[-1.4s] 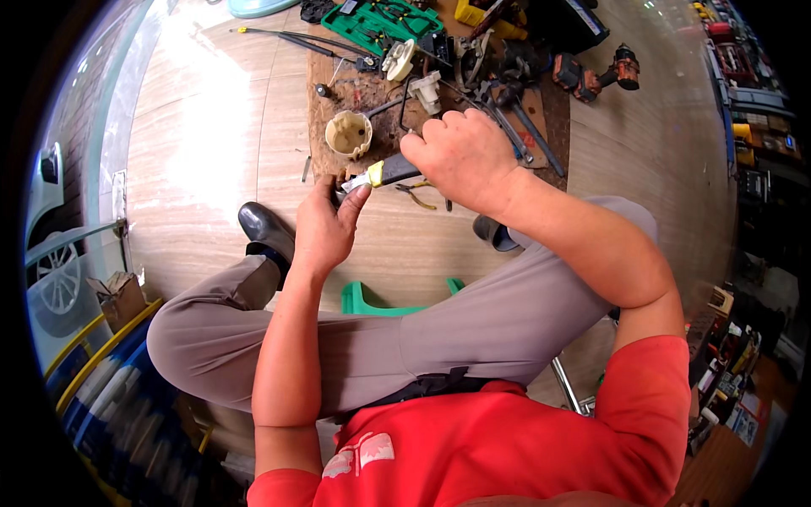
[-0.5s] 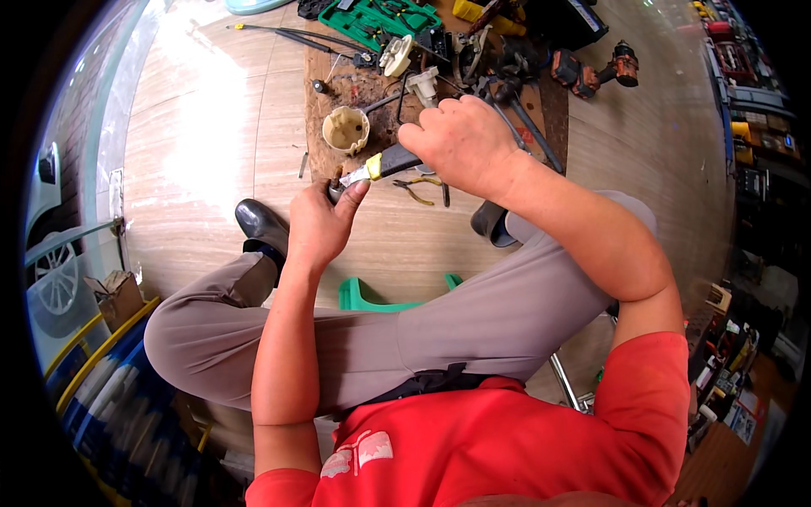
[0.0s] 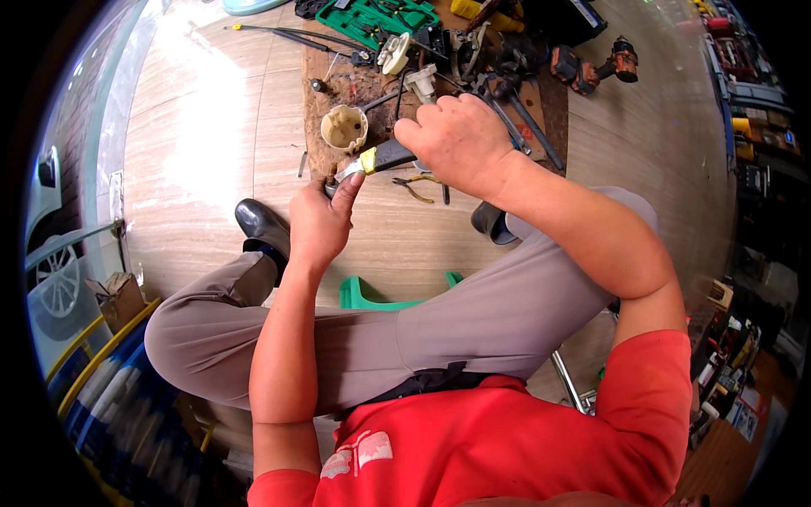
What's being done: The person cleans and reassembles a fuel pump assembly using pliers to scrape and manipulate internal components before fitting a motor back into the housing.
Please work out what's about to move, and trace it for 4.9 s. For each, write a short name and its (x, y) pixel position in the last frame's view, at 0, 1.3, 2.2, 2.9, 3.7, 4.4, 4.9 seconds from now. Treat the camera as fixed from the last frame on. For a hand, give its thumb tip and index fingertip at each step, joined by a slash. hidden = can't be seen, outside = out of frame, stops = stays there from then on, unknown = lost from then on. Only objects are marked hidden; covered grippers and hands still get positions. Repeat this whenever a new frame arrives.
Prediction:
cylindrical metal fuel pump motor: (332, 189) (335, 201) (322, 183) (342, 174) (344, 171) (334, 200) (338, 214)
yellow-handled cutting pliers: (411, 185) (411, 185) (411, 185) (411, 185) (437, 87) (424, 127) (418, 150)
black and yellow utility knife: (385, 156) (377, 146) (547, 94) (511, 99) stops
left hand: (359, 174)/(344, 198) (351, 162)/(344, 177) (339, 173)/(328, 166) (355, 170)/(346, 174) (372, 204)/(346, 176) (337, 244)/(348, 212) (335, 261)/(354, 227)
right hand: (425, 137)/(425, 139) (423, 139)/(423, 136) (529, 92)/(535, 92) (419, 162)/(424, 160) (432, 76)/(426, 85) (457, 129)/(423, 100) (455, 148)/(414, 125)

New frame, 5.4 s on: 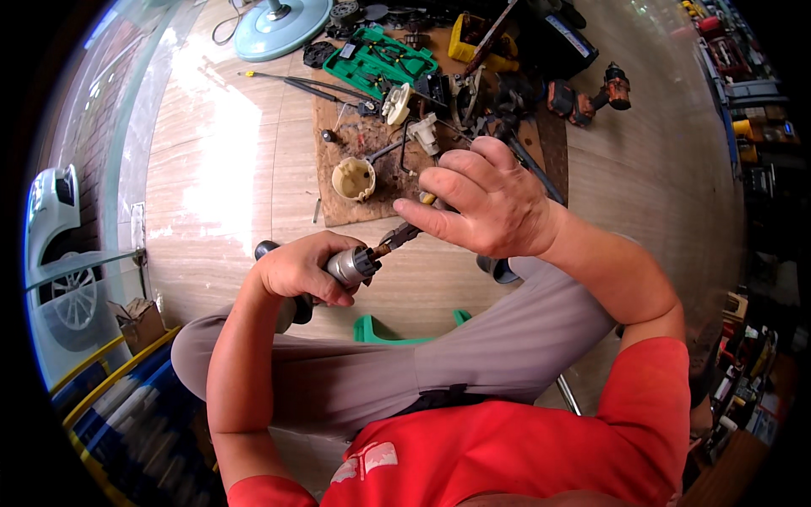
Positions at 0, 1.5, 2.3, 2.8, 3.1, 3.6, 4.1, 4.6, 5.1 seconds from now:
cylindrical metal fuel pump motor: (347, 267) (355, 239) (369, 257) (383, 255) (384, 284) (379, 272) (354, 241) (362, 239) (366, 235)
yellow-handled cutting pliers: (408, 229) (425, 218) (438, 232) (442, 230) (435, 249) (448, 277) (453, 217) (428, 218) (424, 225)
left hand: (345, 310)/(363, 281) (343, 243)/(346, 218) (356, 271)/(356, 247) (382, 280)/(375, 242) (397, 319)/(393, 286) (351, 257)/(351, 247) (362, 251)/(347, 235) (369, 249)/(350, 233) (365, 241)/(348, 237)
right hand: (443, 218)/(410, 205) (434, 233)/(427, 210) (452, 233)/(448, 221) (457, 245)/(456, 226) (457, 236)/(458, 233) (459, 304)/(466, 287) (479, 220)/(459, 204) (457, 218)/(436, 202) (457, 228)/(448, 217)

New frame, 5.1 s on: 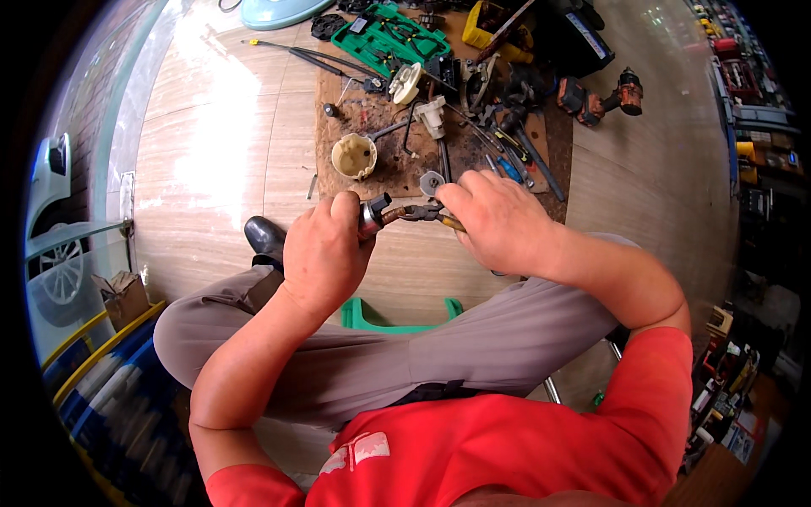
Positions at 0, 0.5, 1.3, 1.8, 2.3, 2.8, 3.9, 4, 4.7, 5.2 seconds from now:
cylindrical metal fuel pump motor: (369, 218) (394, 333) (379, 240) (384, 240) (384, 239) (379, 316) (394, 227) (395, 225) (390, 215) (389, 221)
yellow-handled cutting pliers: (435, 213) (465, 308) (462, 220) (454, 226) (459, 227) (657, 122) (455, 193) stops
left hand: (367, 225)/(350, 220) (377, 368)/(384, 339) (386, 256)/(377, 221) (395, 254)/(382, 226) (397, 262)/(381, 235) (390, 343)/(392, 325) (415, 240)/(408, 222) (414, 239)/(408, 226) (411, 234)/(393, 203) (410, 245)/(389, 210)
right hand: (466, 218)/(458, 206) (501, 264)/(506, 259) (492, 225)/(468, 198) (485, 230)/(465, 209) (465, 240)/(474, 221) (626, 108)/(632, 108) (493, 186)/(463, 162) (494, 184)/(464, 157) (493, 183)/(470, 162) (480, 198)/(477, 178)

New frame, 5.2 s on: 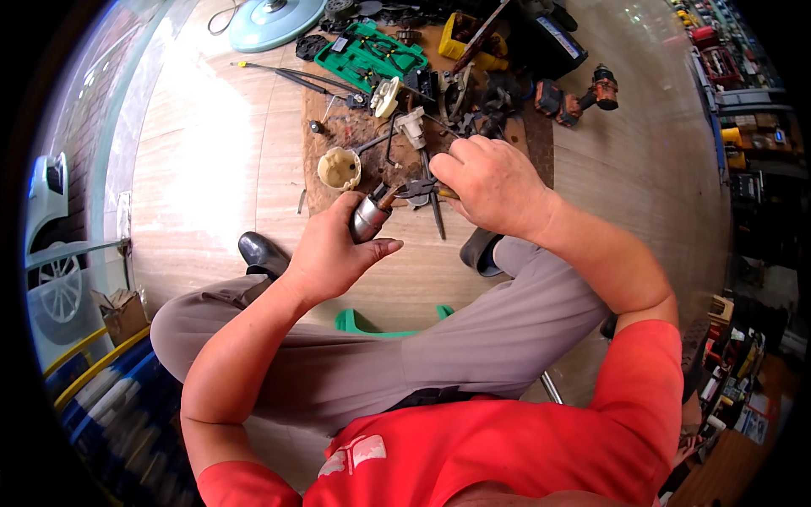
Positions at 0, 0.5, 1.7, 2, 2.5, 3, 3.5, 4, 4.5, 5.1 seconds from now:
cylindrical metal fuel pump motor: (369, 219) (367, 227) (375, 260) (368, 259) (359, 228) (359, 221) (355, 218) (343, 211) (337, 203) (330, 212)
yellow-handled cutting pliers: (431, 189) (430, 210) (440, 239) (423, 221) (413, 213) (408, 214) (399, 215) (376, 206) (371, 192) (439, 159)
left hand: (389, 240)/(369, 209) (371, 247)/(353, 218) (365, 289)/(362, 251) (384, 285)/(377, 256) (376, 241)/(372, 216) (381, 234)/(363, 211) (370, 232)/(351, 190) (359, 222)/(338, 208) (355, 211)/(344, 196) (346, 229)/(344, 203)
right hand: (454, 192)/(448, 172) (449, 220)/(440, 197) (454, 236)/(455, 223) (446, 228)/(438, 210) (436, 233)/(425, 202) (439, 230)/(415, 195) (440, 236)/(409, 199) (412, 226)/(401, 213) (399, 216)/(392, 199) (447, 196)/(426, 168)

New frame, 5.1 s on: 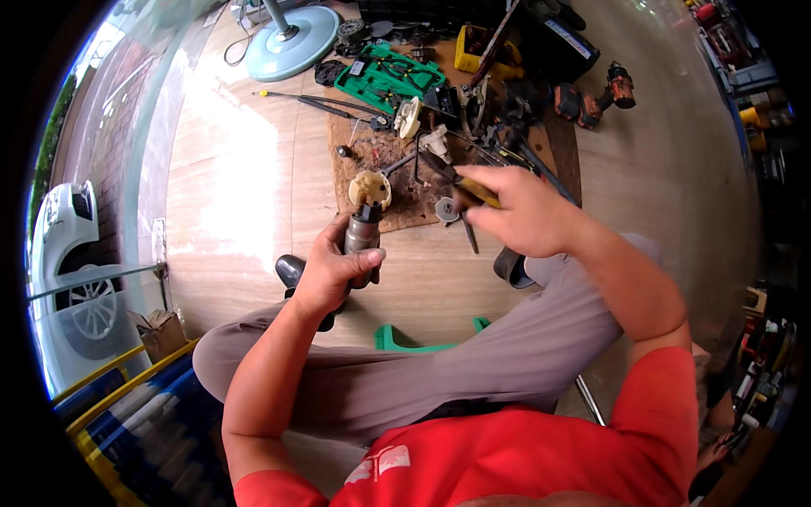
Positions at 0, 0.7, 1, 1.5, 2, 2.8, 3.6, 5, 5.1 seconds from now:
cylindrical metal fuel pump motor: (362, 237) (385, 255) (378, 264) (377, 279) (379, 282) (384, 262) (387, 270) (356, 233) (354, 233)
yellow-handled cutting pliers: (461, 181) (421, 205) (419, 214) (423, 236) (437, 250) (437, 243) (436, 238) (463, 198) (462, 199)
left hand: (379, 254)/(375, 228) (392, 280)/(400, 244) (399, 297)/(397, 255) (386, 317)/(402, 288) (388, 310)/(392, 291) (370, 262)/(374, 242) (388, 284)/(397, 251) (381, 243)/(366, 216) (381, 244)/(367, 216)
right hand: (472, 217)/(450, 191) (449, 190)/(424, 167) (443, 198)/(421, 177) (446, 217)/(431, 202) (447, 256)/(454, 239) (436, 261)/(448, 264) (457, 235)/(456, 224) (456, 207)/(473, 197) (456, 209)/(471, 199)

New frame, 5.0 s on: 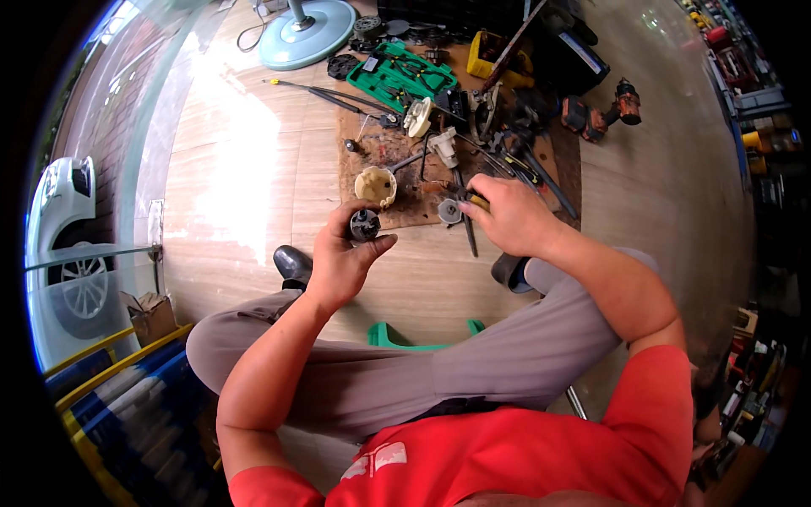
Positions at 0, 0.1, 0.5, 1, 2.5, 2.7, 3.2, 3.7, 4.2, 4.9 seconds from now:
cylindrical metal fuel pump motor: (364, 226) (362, 226) (347, 223) (302, 193) (394, 181) (397, 183) (409, 189) (414, 198) (406, 189) (414, 198)
yellow-handled cutting pliers: (473, 199) (471, 200) (469, 195) (251, 63) (448, 160) (448, 157) (446, 151) (449, 149) stops
left hand: (388, 238)/(375, 209) (388, 238)/(376, 210) (380, 235)/(367, 204) (329, 200)/(297, 167) (413, 201)/(403, 155) (415, 204)/(410, 159) (414, 195)/(409, 165) (403, 185)/(414, 170) (406, 184)/(418, 177) (418, 196)/(423, 179)
right hand: (465, 207)/(482, 199) (464, 209)/(480, 201) (468, 206)/(478, 198) (268, 111)/(268, 108) (448, 182)/(455, 163) (444, 177)/(446, 152) (435, 173)/(435, 157) (442, 172)/(440, 157) (445, 162)/(445, 142) (443, 169)/(443, 152)

